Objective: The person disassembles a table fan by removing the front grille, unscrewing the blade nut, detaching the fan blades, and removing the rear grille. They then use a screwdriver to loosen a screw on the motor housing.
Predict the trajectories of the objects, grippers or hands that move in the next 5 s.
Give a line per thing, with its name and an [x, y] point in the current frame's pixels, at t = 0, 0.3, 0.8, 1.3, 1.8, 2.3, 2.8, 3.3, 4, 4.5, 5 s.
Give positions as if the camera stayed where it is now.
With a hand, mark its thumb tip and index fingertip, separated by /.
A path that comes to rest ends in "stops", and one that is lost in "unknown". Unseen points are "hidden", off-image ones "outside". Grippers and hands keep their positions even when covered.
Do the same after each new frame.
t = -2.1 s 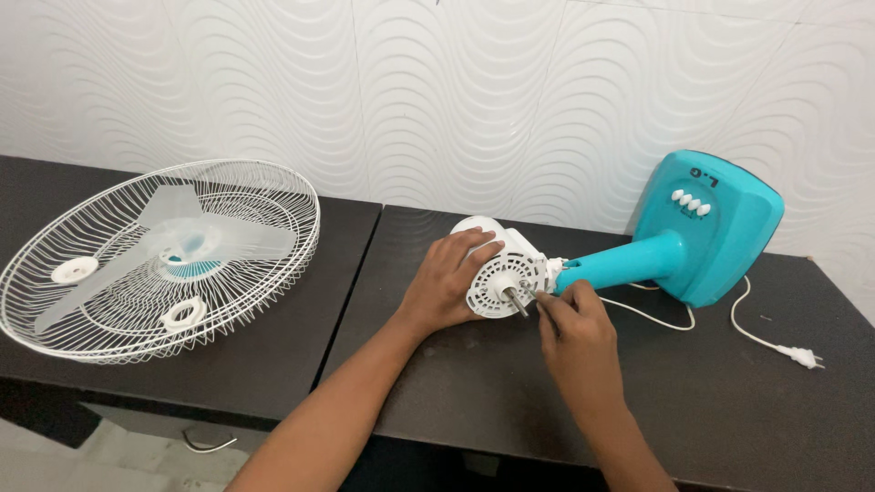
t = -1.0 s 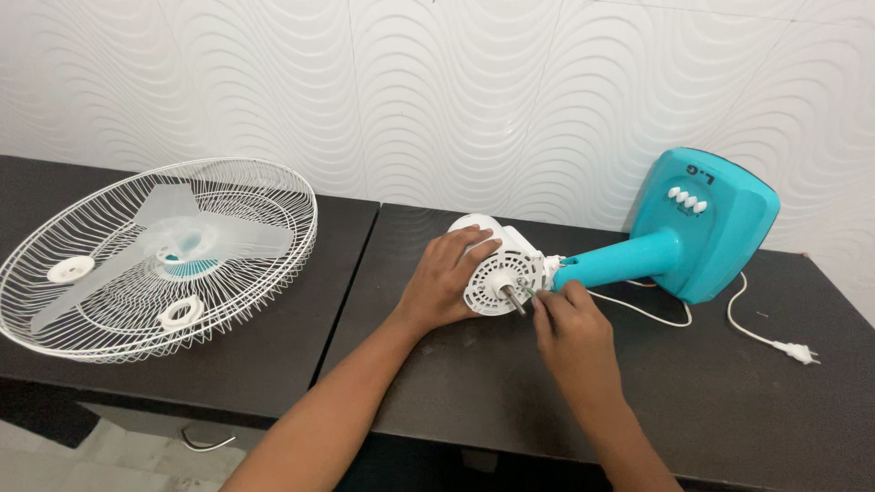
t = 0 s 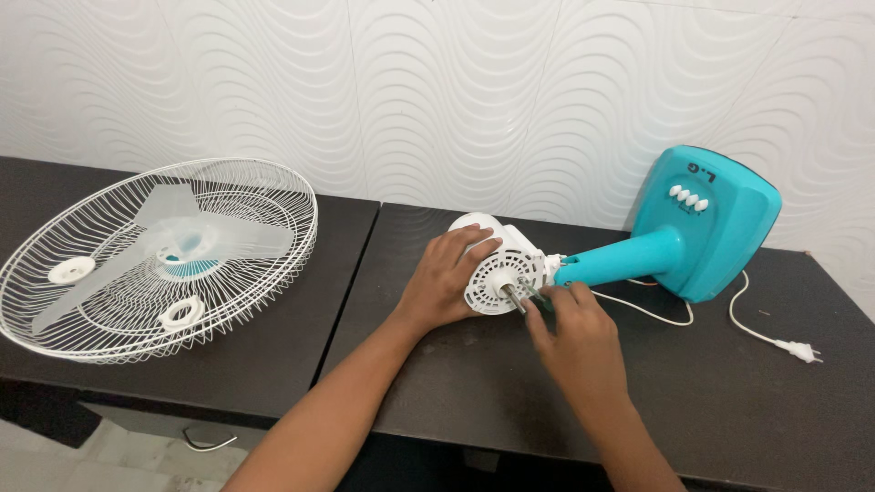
green-handled screwdriver: [541, 297] [540, 296] [542, 293] [539, 297] [537, 296] [542, 296] [542, 295] [541, 297] [541, 298] [555, 308] [534, 287]
right hand: [533, 304]/[545, 295] [536, 304]/[543, 294] [537, 299]/[546, 290] [540, 308]/[538, 289] [536, 305]/[538, 291] [539, 299]/[547, 298] [535, 302]/[546, 294] [541, 306]/[542, 289] [544, 308]/[547, 294] [544, 318]/[545, 303] [519, 292]/[529, 279]

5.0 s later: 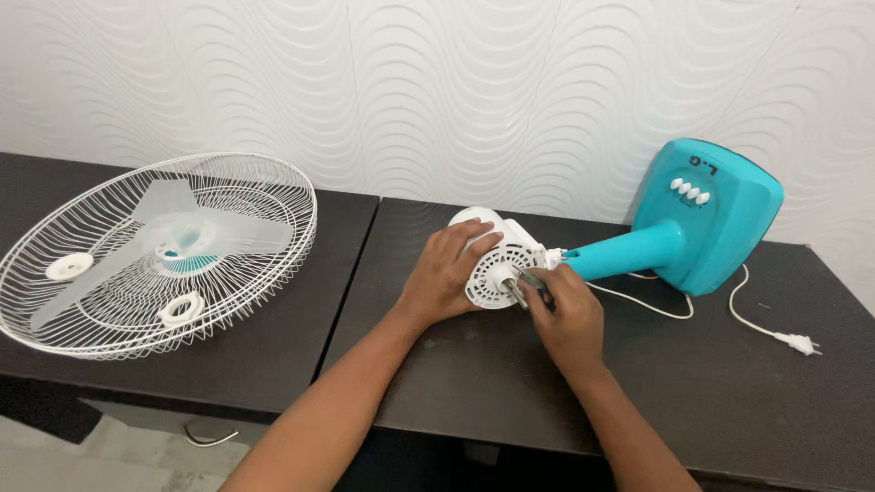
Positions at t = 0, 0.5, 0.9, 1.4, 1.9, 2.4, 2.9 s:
green-handled screwdriver: [535, 282] [527, 281] [537, 284] [554, 301] [554, 303] [548, 301] [539, 294]
right hand: [520, 286]/[530, 273] [521, 284]/[531, 274] [525, 287]/[540, 276] [543, 297]/[548, 287] [541, 298]/[547, 291] stops

